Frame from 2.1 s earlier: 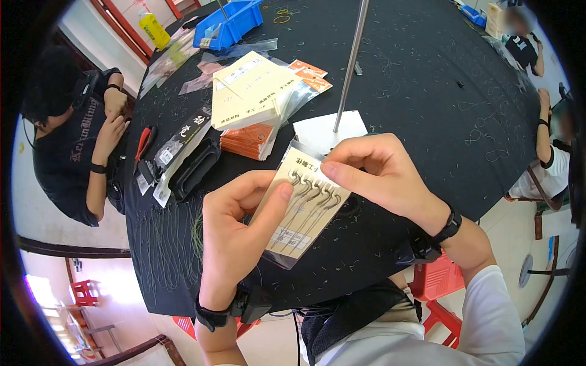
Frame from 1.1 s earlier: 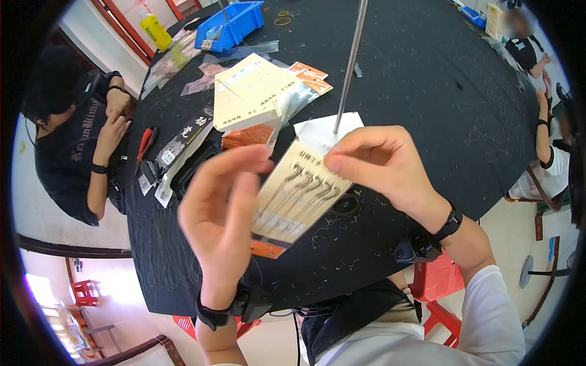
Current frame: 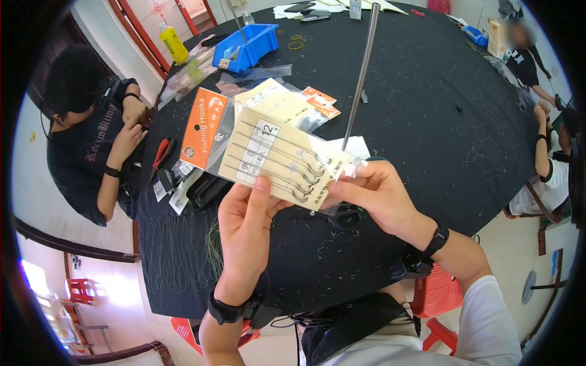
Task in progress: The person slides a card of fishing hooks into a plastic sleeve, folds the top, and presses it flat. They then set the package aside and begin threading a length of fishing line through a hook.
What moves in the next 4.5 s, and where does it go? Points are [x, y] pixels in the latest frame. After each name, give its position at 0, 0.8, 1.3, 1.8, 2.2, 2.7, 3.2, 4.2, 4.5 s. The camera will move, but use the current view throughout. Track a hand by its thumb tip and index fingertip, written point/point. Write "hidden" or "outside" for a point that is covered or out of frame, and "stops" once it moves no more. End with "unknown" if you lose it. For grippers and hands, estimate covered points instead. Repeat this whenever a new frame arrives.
fishing hook card in clear sleeve with orange header: [270, 154] [273, 156] [272, 155] [269, 158] [277, 159] [284, 161] [268, 139] [257, 127] [262, 133]
left hand: [257, 179]/[276, 168] [264, 180]/[282, 171] [269, 184]/[287, 176] [263, 181]/[280, 175] [293, 195]/[287, 173] [308, 204]/[296, 173] [302, 198]/[301, 180] [279, 181]/[279, 162] [281, 182]/[279, 161]
right hand: [335, 188]/[320, 176] [334, 186]/[322, 180] [334, 190]/[324, 188] [345, 184]/[327, 182] [335, 188]/[328, 186] [329, 195]/[326, 196] [338, 182]/[325, 174] [328, 189]/[319, 188] [327, 191]/[319, 189]

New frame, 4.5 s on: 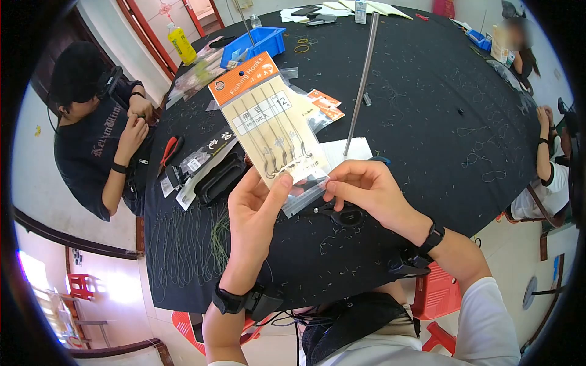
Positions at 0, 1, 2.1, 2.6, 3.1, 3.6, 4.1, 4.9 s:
fishing hook card in clear sleeve with orange header: [270, 131] [307, 145] [269, 134] stops
left hand: [287, 178]/[285, 158] [302, 185]/[313, 174] [308, 196]/[297, 163] [307, 193]/[296, 165] [306, 191]/[297, 164] [307, 189]/[299, 164] [312, 193]/[306, 168] [313, 193]/[307, 168]
right hand: [331, 187]/[323, 186] [334, 182]/[326, 176] [348, 174]/[351, 159] [332, 199]/[328, 184] [328, 202]/[319, 192] [330, 209]/[335, 195] [329, 202]/[339, 192] [333, 198]/[342, 193]

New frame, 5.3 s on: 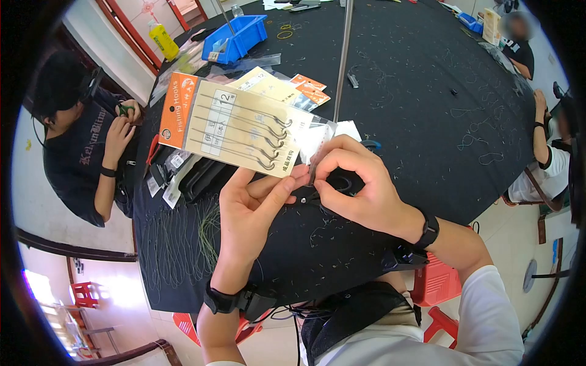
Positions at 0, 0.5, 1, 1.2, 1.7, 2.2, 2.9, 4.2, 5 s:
fishing hook card in clear sleeve with orange header: [240, 125] [239, 126] [243, 128] [246, 125] [248, 123] [243, 120] [256, 123] [301, 235] [297, 234]
clear adhesive backing strip: hidden hidden [318, 165] [326, 155] [360, 135] [397, 83] [387, 96] hidden [371, 149]
left hand: [288, 181]/[282, 157] [289, 182]/[285, 156] [285, 181]/[278, 158] [280, 181]/[276, 158] [285, 184]/[281, 159] [280, 182]/[276, 153] [291, 190]/[288, 158] [305, 287]/[309, 261] [302, 300]/[299, 281]
right hand: [320, 188]/[327, 182] [318, 186]/[323, 179] [324, 190]/[330, 184] [336, 180]/[341, 178] [386, 121]/[383, 134] [396, 84]/[389, 91] [393, 89]/[386, 88] [401, 174]/[389, 177] [374, 268]/[359, 251]

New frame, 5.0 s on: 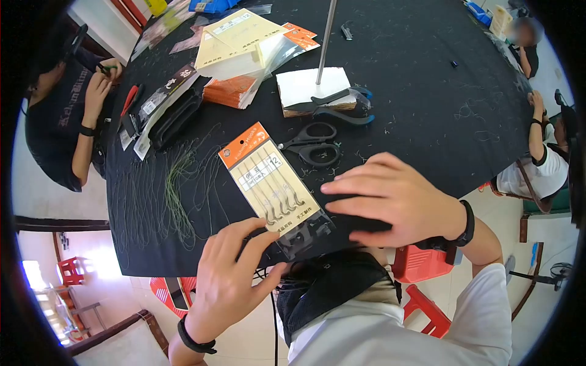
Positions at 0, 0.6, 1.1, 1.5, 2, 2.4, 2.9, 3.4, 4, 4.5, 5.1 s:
fishing hook card in clear sleeve with orange header: [270, 183] [279, 188] stops
left hand: [274, 263]/[270, 239] [281, 264]/[280, 248] [283, 263]/[279, 251] [276, 259]/[275, 253] [277, 257]/[273, 252] [277, 255]/[271, 250] stops
right hand: [360, 230]/[343, 207] [339, 252]/[324, 233] [332, 246]/[326, 233] [333, 250]/[322, 231] [329, 233]/[312, 217] [329, 230]/[310, 208] [335, 235]/[317, 211] [336, 231]/[322, 203] [334, 225]/[330, 205] stops

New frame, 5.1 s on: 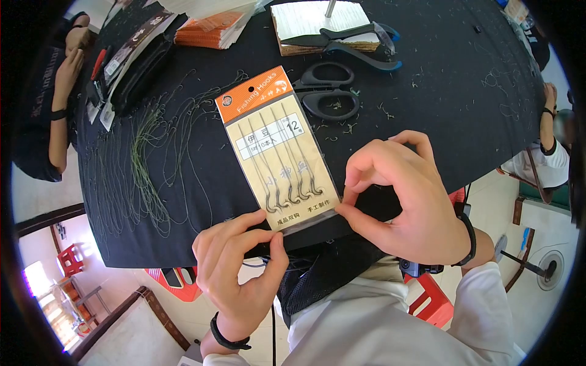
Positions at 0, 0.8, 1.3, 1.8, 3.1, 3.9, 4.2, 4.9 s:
left hand: [272, 239]/[267, 237] [272, 237]/[266, 232] [274, 237]/[255, 230] [273, 237]/[268, 229] [278, 238]/[281, 223] stops
right hand: [353, 201]/[359, 185] [352, 200]/[367, 187] [351, 199]/[367, 184] [351, 199]/[368, 185] [353, 200]/[361, 183] [350, 200]/[358, 193] [348, 217]/[344, 201] [355, 227]/[348, 196]

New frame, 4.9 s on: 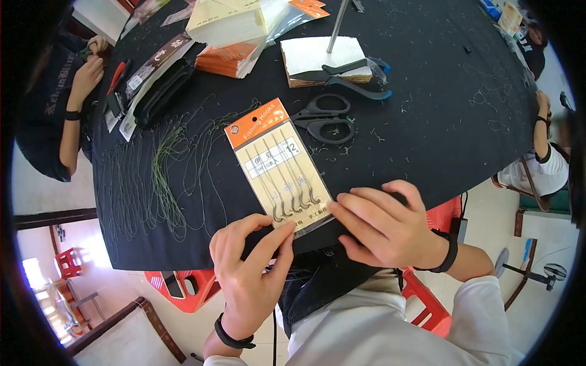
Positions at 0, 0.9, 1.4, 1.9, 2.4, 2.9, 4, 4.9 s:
fishing hook card in clear sleeve with orange header: [278, 168] [286, 173] [289, 170] [289, 167] [290, 172] [312, 212] [440, 43] hidden
left hand: [281, 242]/[284, 229] [277, 248]/[283, 233] [291, 242]/[285, 218] [284, 242]/[281, 214] [271, 249]/[276, 225] [240, 247]/[246, 228] [258, 249]/[271, 245] [261, 273]/[277, 263]
right hand: [349, 232]/[342, 205] [354, 238]/[345, 217] [343, 249]/[327, 226] [359, 237]/[349, 220] [353, 239]/[344, 215] [362, 249]/[356, 245] [463, 69]/[458, 60] unknown

